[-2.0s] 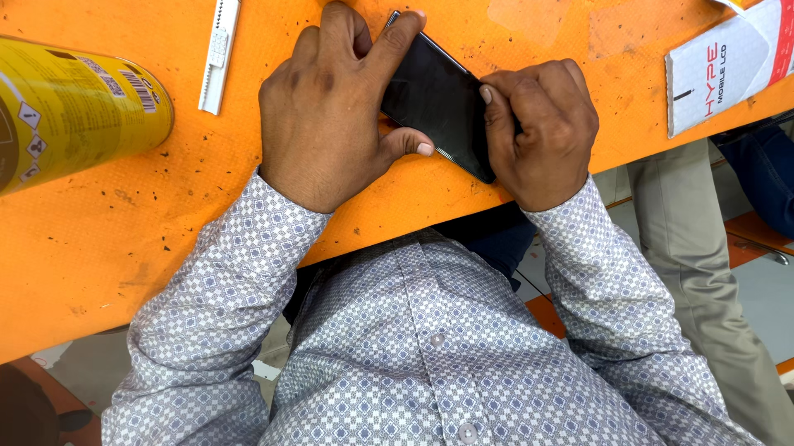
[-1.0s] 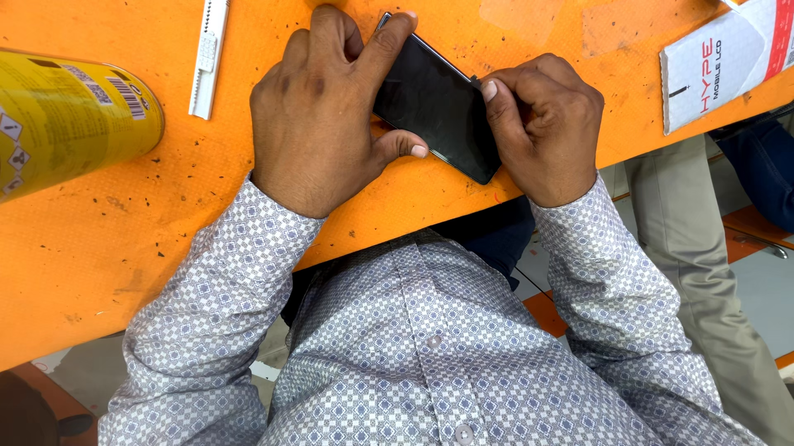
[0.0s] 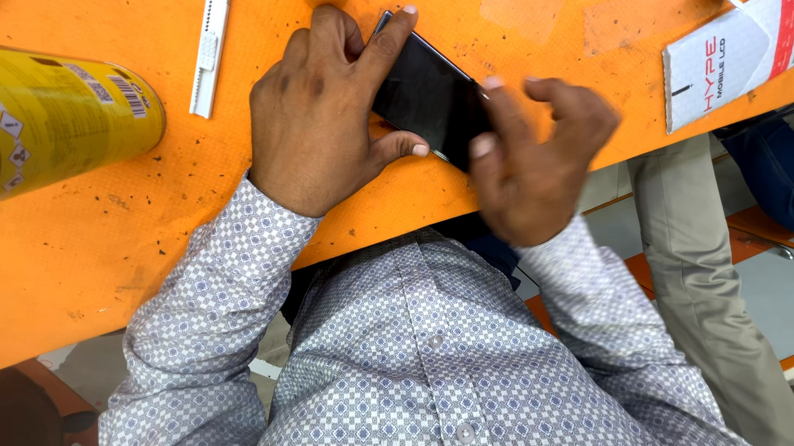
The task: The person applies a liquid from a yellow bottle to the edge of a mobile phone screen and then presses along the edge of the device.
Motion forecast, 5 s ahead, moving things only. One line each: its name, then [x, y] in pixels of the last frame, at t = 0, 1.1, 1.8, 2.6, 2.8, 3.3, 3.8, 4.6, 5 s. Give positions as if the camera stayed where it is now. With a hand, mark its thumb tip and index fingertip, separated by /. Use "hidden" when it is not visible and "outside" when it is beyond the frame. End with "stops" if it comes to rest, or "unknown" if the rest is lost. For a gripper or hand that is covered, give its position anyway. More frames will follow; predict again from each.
left hand: [420, 156]/[399, 12] [419, 167]/[400, 29] [422, 169]/[405, 28] stops
right hand: [486, 137]/[496, 89] [463, 171]/[487, 120] [503, 109]/[506, 97] [496, 97]/[499, 97] [497, 96]/[501, 99] [496, 97]/[500, 98] [501, 107]/[508, 105] [507, 114]/[506, 106] [504, 105]/[506, 103]

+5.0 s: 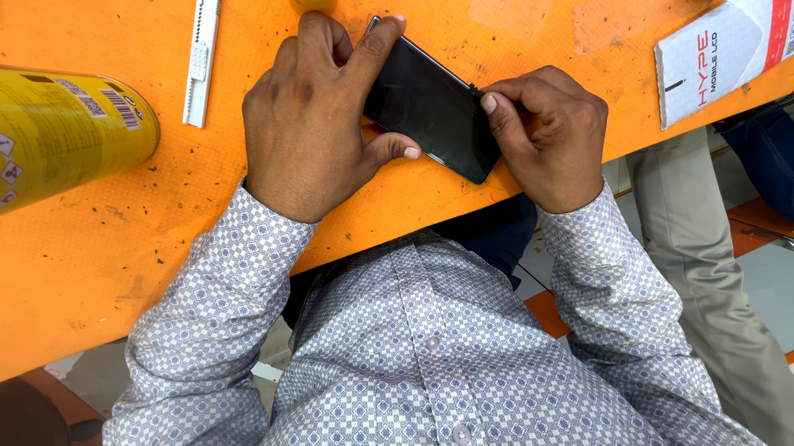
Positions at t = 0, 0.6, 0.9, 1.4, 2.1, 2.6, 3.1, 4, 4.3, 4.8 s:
black mobile phone: [428, 105] [427, 105] [427, 106] [427, 108] [432, 113] outside hidden hidden hidden hidden
small black adhesive strip: [476, 92] [475, 92] [475, 92] [499, 65] hidden hidden hidden hidden hidden hidden
left hand: [412, 159]/[388, 23] [411, 159]/[386, 23] [411, 159]/[387, 23] [411, 159]/[385, 20] [417, 160]/[396, 31] [415, 145]/[411, 70] [422, 181]/[404, 117] [423, 171]/[399, 116] [518, 130]/[523, 48] outside
right hand: [491, 95]/[493, 93] [487, 98]/[492, 93] [488, 95]/[494, 95] [517, 65]/[522, 78] [441, 139]/[450, 104] [683, 43]/outside outside outside outside [763, 52]/[767, 40]

